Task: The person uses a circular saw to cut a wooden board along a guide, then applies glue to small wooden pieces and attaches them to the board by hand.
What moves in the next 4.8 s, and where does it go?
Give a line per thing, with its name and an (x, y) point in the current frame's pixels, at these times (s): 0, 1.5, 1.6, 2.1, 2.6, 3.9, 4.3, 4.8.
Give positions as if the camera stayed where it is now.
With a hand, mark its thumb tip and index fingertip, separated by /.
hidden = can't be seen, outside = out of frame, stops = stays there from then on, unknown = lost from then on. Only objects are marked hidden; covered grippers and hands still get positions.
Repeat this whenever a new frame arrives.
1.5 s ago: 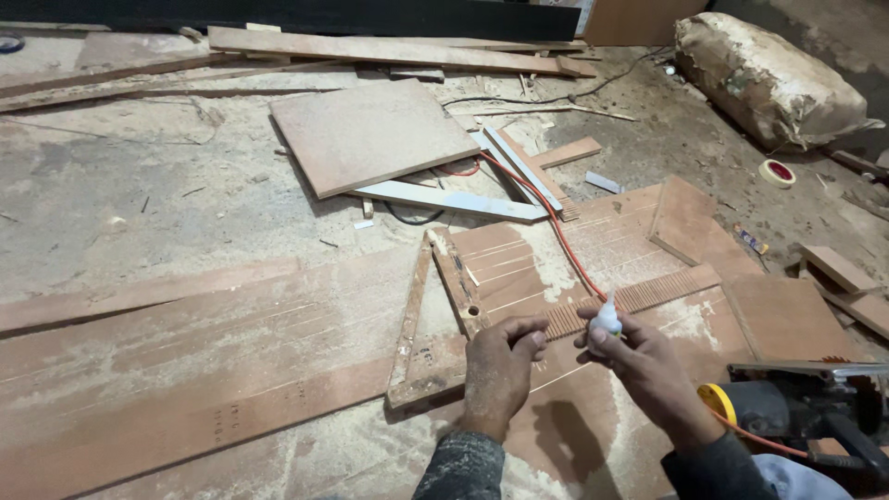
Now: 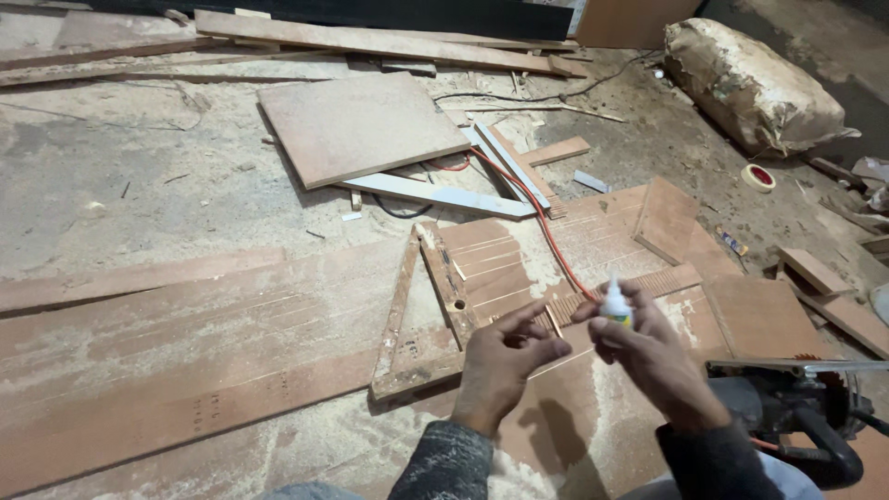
small white glue bottle: (615, 308) (601, 288) (601, 290) (606, 291) (613, 281) (601, 306) (602, 312) (600, 318)
small thin wooden piece: (553, 322) (516, 320) (516, 321) (517, 321) (521, 320) (517, 321) (522, 328) (528, 334)
left hand: (569, 355)/(549, 310) (519, 339)/(516, 305) (520, 340)/(515, 306) (521, 339)/(517, 305) (522, 338)/(521, 305) (518, 341)/(517, 304) (519, 350)/(524, 310) (526, 350)/(529, 316)
right hand: (597, 320)/(596, 290) (615, 305)/(612, 273) (617, 303)/(615, 275) (622, 303)/(632, 262) (627, 300)/(623, 257) (615, 319)/(611, 283) (626, 310)/(621, 279) (617, 318)/(617, 292)

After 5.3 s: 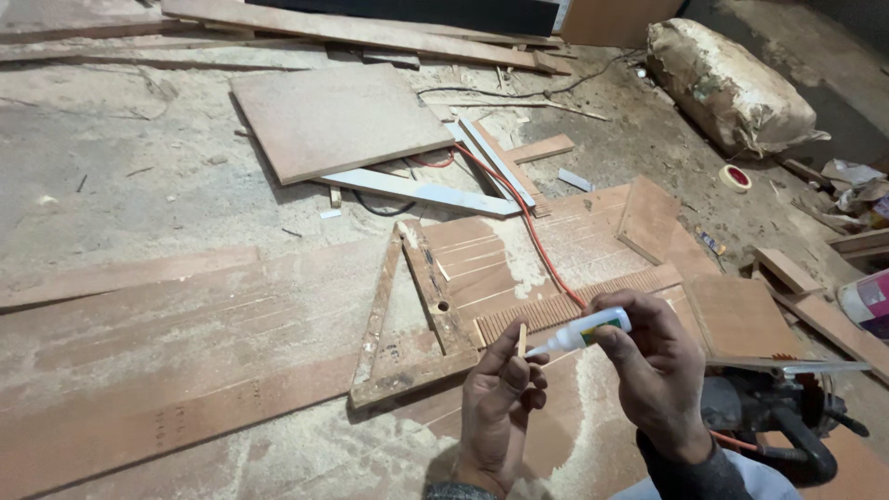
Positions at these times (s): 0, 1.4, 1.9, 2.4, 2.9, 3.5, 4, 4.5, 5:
small white glue bottle: (590, 329) (591, 333) (590, 334) (594, 326) (596, 318) (702, 330) (745, 330) (748, 328) (749, 316)
left hand: (522, 359)/(522, 323) (524, 365)/(529, 333) (528, 367)/(531, 334) (525, 367)/(532, 335) (530, 366)/(534, 335) (532, 360)/(500, 327) (487, 349)/(477, 336) (481, 345)/(473, 333) (489, 353)/(473, 336)
right hand: (604, 330)/(607, 301) (604, 336)/(609, 303) (602, 337)/(609, 306) (607, 329)/(612, 302) (607, 322)/(612, 295) (721, 327)/(687, 316) (762, 331)/(728, 318) stops

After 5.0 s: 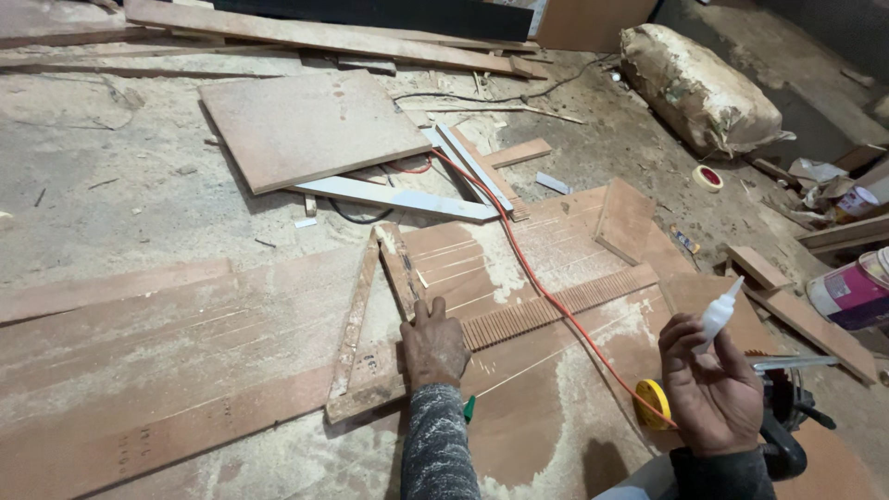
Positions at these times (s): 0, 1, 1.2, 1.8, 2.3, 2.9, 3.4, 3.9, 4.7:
small white glue bottle: (715, 317) (552, 354) stops
left hand: (465, 360)/(449, 344) (463, 362)/(447, 346) (464, 358)/(449, 340) (464, 359)/(450, 342) (462, 358)/(455, 337) (447, 316)/(444, 321) (468, 323)/(445, 314) (456, 316)/(440, 318) (460, 362)/(447, 336)
right hand: (730, 330)/(695, 315) (540, 356)/(550, 345) (538, 359)/(550, 349) (482, 348)/(485, 349) (463, 339)/(476, 339) (464, 339)/(476, 341) (468, 345)/(480, 345) (473, 347)/(477, 345) (462, 346)/(472, 348)

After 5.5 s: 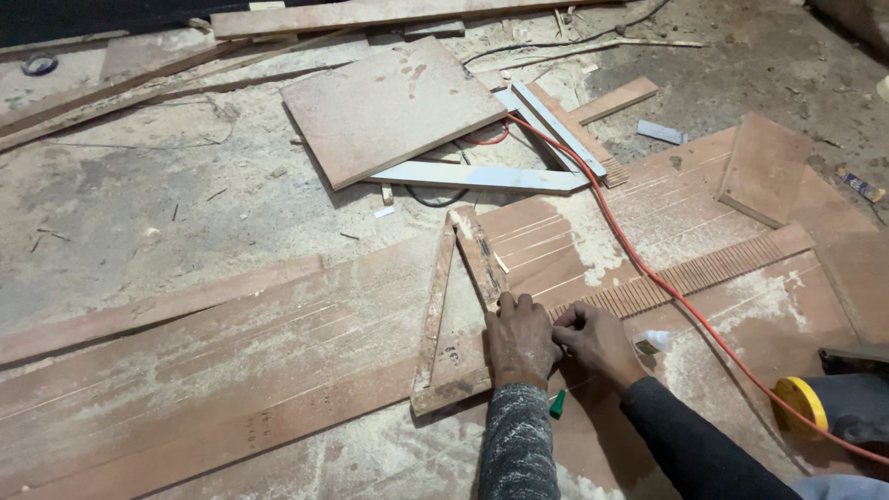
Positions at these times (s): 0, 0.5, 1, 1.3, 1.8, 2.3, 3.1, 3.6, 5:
left hand: (552, 354)/(535, 324) (549, 346)/(534, 319) (548, 348)/(534, 315) (546, 336)/(534, 313) (543, 325)/(534, 311) (561, 352)/(533, 312) (558, 349)/(533, 313) (557, 349)/(534, 310) (538, 341)/(535, 323)

